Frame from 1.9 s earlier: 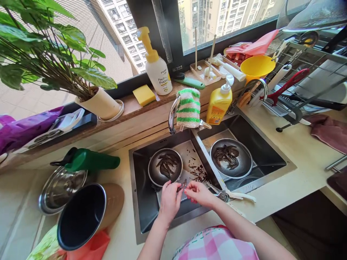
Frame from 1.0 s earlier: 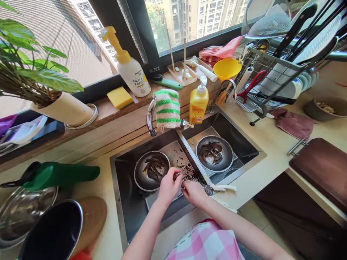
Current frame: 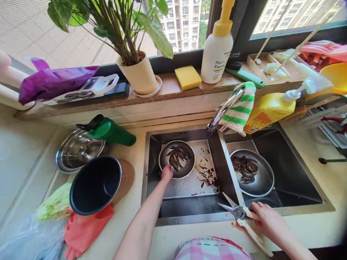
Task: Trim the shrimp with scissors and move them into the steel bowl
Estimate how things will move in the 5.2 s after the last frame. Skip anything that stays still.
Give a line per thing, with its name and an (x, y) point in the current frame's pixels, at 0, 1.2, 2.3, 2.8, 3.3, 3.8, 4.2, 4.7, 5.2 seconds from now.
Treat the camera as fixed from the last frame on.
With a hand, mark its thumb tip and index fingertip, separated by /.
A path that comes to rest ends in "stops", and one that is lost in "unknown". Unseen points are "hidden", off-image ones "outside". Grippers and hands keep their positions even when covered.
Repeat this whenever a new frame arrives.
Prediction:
white-handled scissors: (242, 214) (213, 187) (208, 196) (208, 196) (211, 198) (212, 195) (211, 194) (233, 209) (237, 212)
dark raw shrimp: (171, 168) (183, 166) (192, 173) (196, 173) (204, 174) (207, 173) (204, 172) (202, 178) (212, 188)
left hand: (173, 167)/(172, 167) (178, 158)/(181, 158) (181, 160)/(189, 167) (187, 162)/(195, 169) (196, 162)/(202, 170) (200, 161)/(205, 168) (199, 162)/(203, 168) (195, 162)/(198, 169) (206, 171)/(210, 176)
right hand: (259, 217)/(255, 216) (220, 210)/(210, 195) (215, 218)/(208, 194) (214, 219)/(209, 200) (215, 218)/(213, 206) (216, 214)/(214, 204) (214, 211)/(212, 205) (238, 219)/(240, 207) (234, 218)/(235, 201)

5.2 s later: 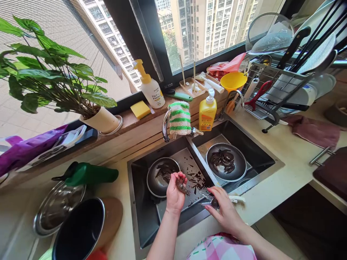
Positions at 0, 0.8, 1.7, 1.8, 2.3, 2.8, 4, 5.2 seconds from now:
left hand: (173, 175)/(177, 177) (168, 183)/(173, 183) (183, 190)/(183, 190) (184, 190)/(183, 190) (186, 187)/(185, 189) (185, 187)/(184, 188) (184, 189)/(185, 187) (182, 190)/(184, 187)
right hand: (208, 205)/(207, 190) (187, 192)/(184, 187) (185, 192)/(182, 189) (186, 191)/(183, 189) (186, 188)/(185, 190) (185, 188)/(185, 189) (185, 182)/(186, 187) (192, 183)/(189, 186)

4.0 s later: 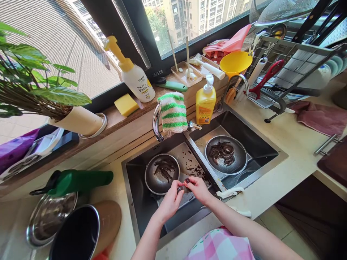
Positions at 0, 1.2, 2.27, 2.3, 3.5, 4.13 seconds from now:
dark raw shrimp: (183, 184) (183, 187) (167, 193) (168, 193) (175, 195) (175, 192)
left hand: (183, 191)/(184, 188) (180, 193)/(183, 189) (165, 199)/(165, 196) (166, 199)/(166, 196) (177, 198)/(178, 200) (178, 195)/(177, 193)
right hand: (184, 183)/(185, 188) (191, 182)/(189, 185) (182, 187)/(177, 181) (180, 191)/(175, 182) (179, 198)/(178, 197) (179, 191)/(179, 192)

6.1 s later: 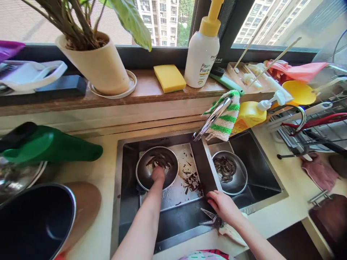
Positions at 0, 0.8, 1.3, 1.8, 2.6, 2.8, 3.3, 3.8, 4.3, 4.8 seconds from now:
white-handled scissors: (220, 225) (221, 223) (209, 211) (207, 218) (197, 206) (197, 206) (198, 207) (199, 209) (200, 209) (225, 218)
dark raw shrimp: hidden (169, 185) (173, 194) (175, 187) (179, 184) (180, 186) (180, 185) (182, 186) (185, 188) (189, 195)
left hand: (168, 167)/(167, 164) (170, 181)/(172, 179) (174, 194)/(179, 187) (185, 190)/(182, 185) (191, 189)/(185, 186) (192, 191)/(187, 187) (193, 191)/(187, 187) (193, 191)/(187, 188) (197, 192)/(189, 189) (196, 200)/(192, 192)
right hand: (211, 199)/(207, 199) (235, 221)/(229, 218) (217, 231)/(210, 215) (220, 241)/(204, 220) (201, 221)/(195, 199) (202, 220)/(195, 198) (201, 220)/(195, 201) (200, 220)/(194, 204) (200, 215)/(195, 206) (224, 225)/(223, 206)

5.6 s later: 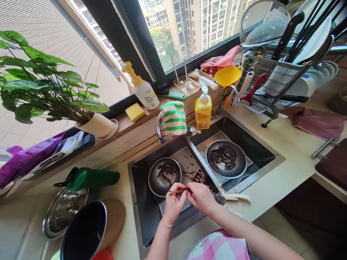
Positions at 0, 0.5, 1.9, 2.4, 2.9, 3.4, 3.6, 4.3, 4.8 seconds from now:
dark raw shrimp: (179, 191) (180, 191) (178, 189) (178, 190) (180, 189) (181, 189) (181, 190) (178, 191) (169, 188)
left hand: (186, 192)/(186, 189) (187, 192)/(186, 190) (185, 189)/(186, 188) (185, 189)/(186, 188) (187, 186)/(187, 187) (188, 186)/(188, 186) (186, 187)/(187, 186) (183, 187)/(183, 186) (172, 187)/(172, 185)
right hand: (190, 192)/(187, 191) (191, 191)/(189, 192) (185, 190)/(184, 190) (186, 189)/(186, 192) (186, 188)/(186, 192) (187, 185)/(189, 191) (188, 184)/(189, 190) (188, 186)/(188, 190) (192, 180)/(191, 184)

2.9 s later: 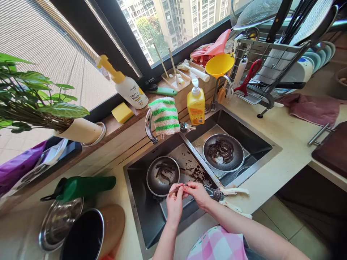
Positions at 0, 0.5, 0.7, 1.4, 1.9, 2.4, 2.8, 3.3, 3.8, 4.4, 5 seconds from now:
white-handled scissors: (220, 195) (220, 195) (220, 195) (220, 195) (220, 195) (220, 195) (220, 195) (220, 195) (220, 195) (222, 195) (198, 184)
dark raw shrimp: (177, 189) (179, 190) (178, 190) (175, 192) (165, 190) (160, 184) (198, 157) hidden hidden hidden hidden
left hand: (184, 186)/(184, 186) (185, 186)/(185, 186) (183, 186)/(184, 186) (180, 187)/(180, 186) (168, 188)/(169, 186) (163, 184)/(164, 182) (199, 161)/(199, 156) (164, 178)/(162, 179) (165, 177)/(164, 178) unknown
right hand: (183, 188)/(184, 192) (184, 185)/(186, 190) (185, 184)/(186, 189) (186, 185)/(186, 189) (189, 179)/(188, 183) (188, 172)/(189, 174) (202, 184)/(201, 184) (197, 186)/(197, 188) (186, 172)/(185, 171) (229, 190)/(224, 189) (198, 197)/(196, 190)

